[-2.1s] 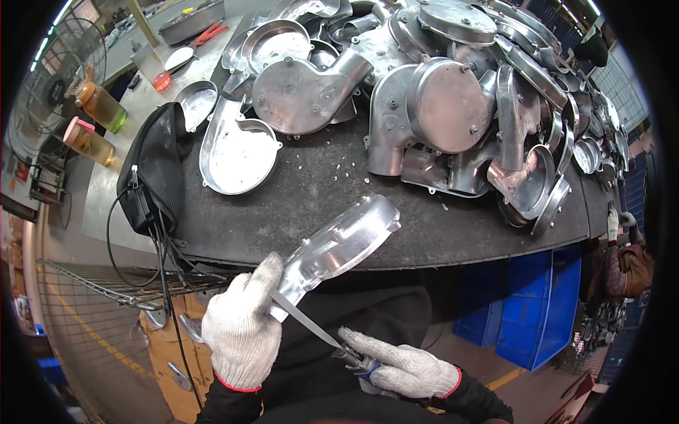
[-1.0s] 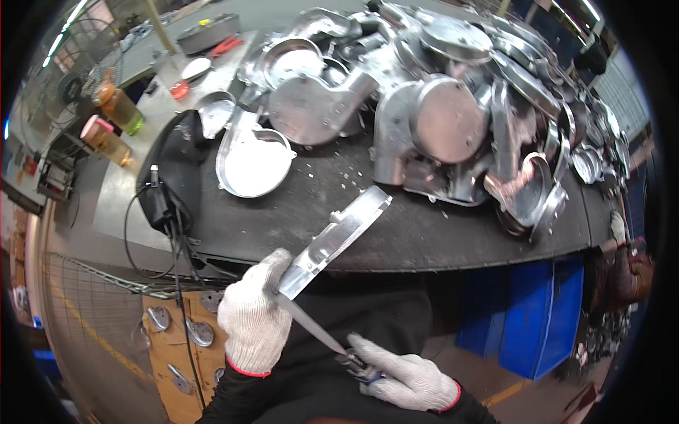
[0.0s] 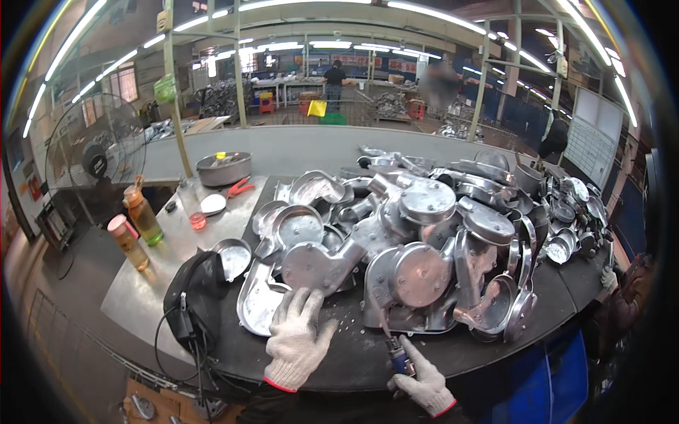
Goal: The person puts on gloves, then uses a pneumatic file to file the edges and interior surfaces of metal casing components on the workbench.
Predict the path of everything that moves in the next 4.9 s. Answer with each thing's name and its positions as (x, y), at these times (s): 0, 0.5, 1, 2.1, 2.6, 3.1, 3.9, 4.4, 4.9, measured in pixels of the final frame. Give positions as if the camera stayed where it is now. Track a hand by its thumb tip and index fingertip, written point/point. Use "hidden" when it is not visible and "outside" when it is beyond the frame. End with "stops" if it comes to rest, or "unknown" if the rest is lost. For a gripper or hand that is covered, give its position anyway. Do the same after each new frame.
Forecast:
pneumatic file with blue grip: (398, 355) (386, 353) (382, 348) hidden (383, 355) (388, 353) (388, 353) (386, 353) (412, 380)
silver metal blower casing: (316, 267) (315, 265) (327, 255) (322, 252) (306, 238) (263, 233) (335, 359) (315, 353) (330, 361)
left hand: (332, 326)/(315, 295) (322, 310)/(313, 288) (329, 288)/(312, 249) (319, 289)/(310, 249) (305, 267)/(286, 234) (235, 232)/(222, 215) (333, 346)/(346, 345) (309, 390)/(302, 373) (308, 383)/(311, 372)
right hand: (395, 380)/(406, 340) (383, 374)/(391, 333) (384, 377)/(386, 337) (371, 379)/(376, 337) (386, 382)/(390, 339) (390, 377)/(394, 337) (389, 374)/(397, 334) (384, 377)/(392, 338) (417, 399)/(419, 366)

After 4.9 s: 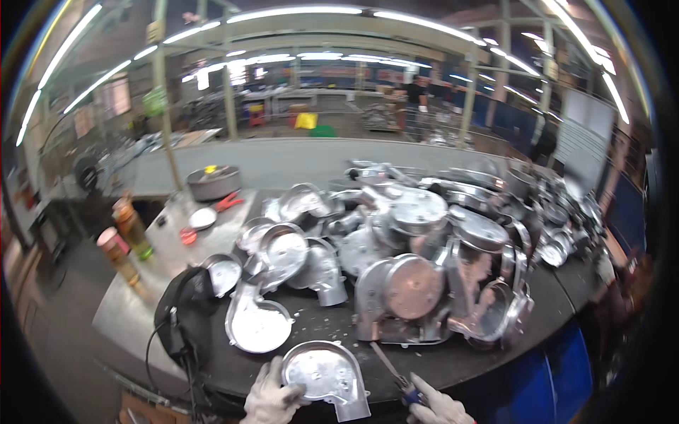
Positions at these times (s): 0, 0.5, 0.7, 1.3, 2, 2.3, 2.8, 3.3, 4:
pneumatic file with blue grip: (408, 391) (417, 414) (421, 417) outside outside outside outside (397, 422) (396, 414)
left hand: (302, 398)/(304, 387) (312, 406)/(298, 382) (312, 408)/(298, 383) (315, 409)/(299, 383) (316, 408)/(298, 392) (316, 408)/(298, 391) (298, 403)/(296, 387) (299, 404)/(300, 386) (316, 407)/(307, 391)
right hand: (415, 410)/(415, 378) outside/(426, 401) outside/(426, 404) outside outside outside outside/(402, 423) outside/(397, 410) outside/(402, 398)

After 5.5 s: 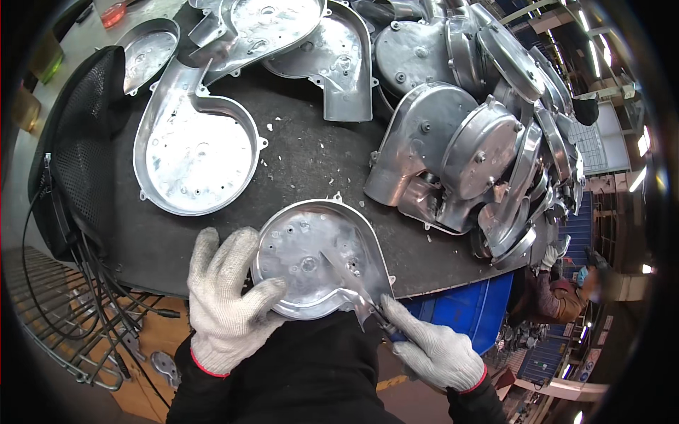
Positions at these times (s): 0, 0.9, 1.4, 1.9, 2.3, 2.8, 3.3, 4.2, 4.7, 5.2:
pneumatic file with blue grip: (386, 321) (393, 300) (373, 290) (381, 306) (377, 309) (372, 296) (376, 304) (380, 309) (454, 300) (451, 312)
silver metal blower casing: (319, 261) (319, 260) (322, 254) (322, 254) (323, 253) (320, 251) (322, 251) (322, 251) (319, 232) (428, 205)
left hand: (289, 313)/(279, 283) (292, 319)/(272, 280) (297, 315)/(275, 224) (292, 316)/(276, 223) (296, 309)/(274, 226) (293, 308)/(269, 222) (292, 311)/(270, 228) (292, 307)/(270, 226) (359, 289)/(374, 260) (398, 221)/(400, 197)
right hand: (399, 351)/(391, 299) (408, 331)/(400, 276) (385, 322)/(372, 269) (400, 341)/(382, 290) (400, 341)/(381, 295) (390, 324)/(365, 271) (397, 329)/(371, 281) (412, 337)/(382, 299) (458, 329)/(456, 276) (464, 381)/(453, 302)

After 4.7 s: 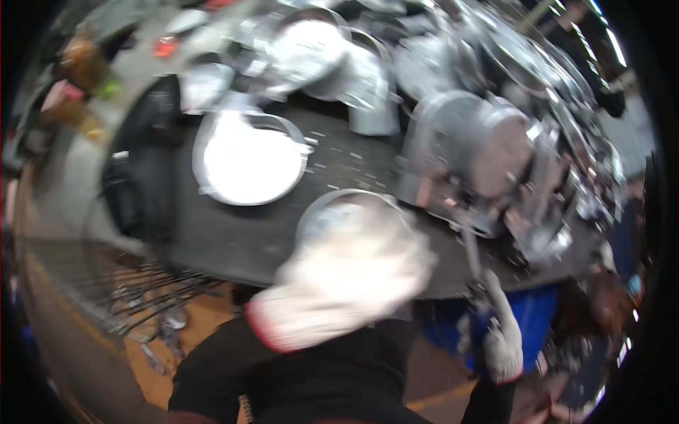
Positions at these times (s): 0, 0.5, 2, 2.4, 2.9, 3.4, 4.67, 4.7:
pneumatic file with blue grip: (480, 299) (470, 305) (426, 289) (377, 327) (414, 294) (381, 329) (379, 329) (377, 324)
silver metal blower casing: (350, 228) (440, 198) (350, 228) (335, 233) (335, 239) (309, 248) (335, 245) (338, 242)
left hand: (386, 282)/(398, 254) (413, 213)/(415, 192) (320, 227)/(309, 175) (316, 235)/(292, 186) (314, 246)/(300, 202) (294, 253)/(268, 232) (298, 255)/(283, 222) (299, 256)/(285, 222)
right hand: (481, 326)/(483, 276) (479, 379)/(477, 300) (438, 319)/(427, 281) (406, 342)/(376, 298) (417, 324)/(409, 290) (416, 329)/(363, 305) (400, 355)/(395, 308) (397, 355)/(399, 310)

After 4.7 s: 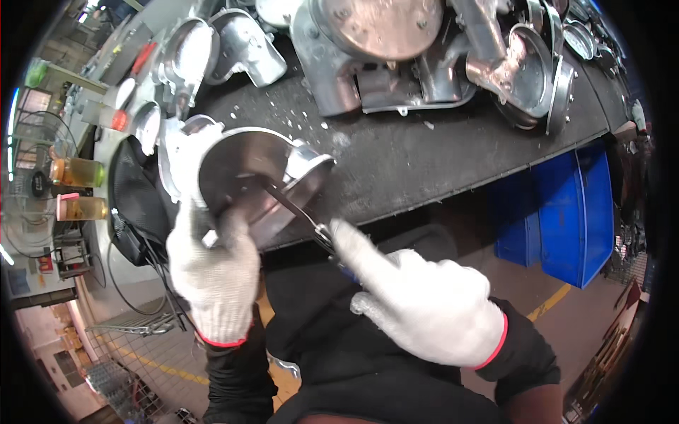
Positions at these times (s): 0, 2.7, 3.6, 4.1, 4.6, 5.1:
pneumatic file with blue grip: (339, 254) (470, 110) (473, 105) (492, 106) (482, 108) (476, 105)
silver metal blower casing: (261, 184) hidden (367, 129) (298, 195) (322, 164) (472, 113)
right hand: (385, 288)/(361, 231) (459, 144)/(482, 85) (462, 136)/(485, 88) (475, 128)/(504, 83) (468, 134)/(494, 87) (465, 136)/(491, 86)

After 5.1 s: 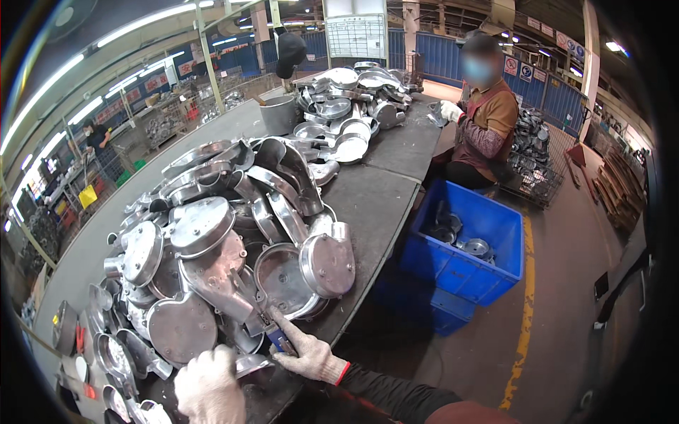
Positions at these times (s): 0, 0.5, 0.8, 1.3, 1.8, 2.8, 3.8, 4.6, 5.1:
pneumatic file with blue grip: (274, 332) (282, 331) (281, 331) (301, 411) (296, 413) (299, 415) (295, 423) outside (294, 412)
silver metal blower casing: (247, 367) (217, 419) (225, 419) outside outside outside outside outside outside
left hand: (225, 373)/(223, 358) outside outside outside outside outside outside outside outside
right hand: (278, 357)/(277, 308) (282, 354)/(282, 308) (279, 352)/(282, 305) outside/(293, 387) (301, 414)/(293, 400) (304, 412)/(292, 401) outside/(290, 411) (297, 422)/(285, 413) outside/(278, 401)

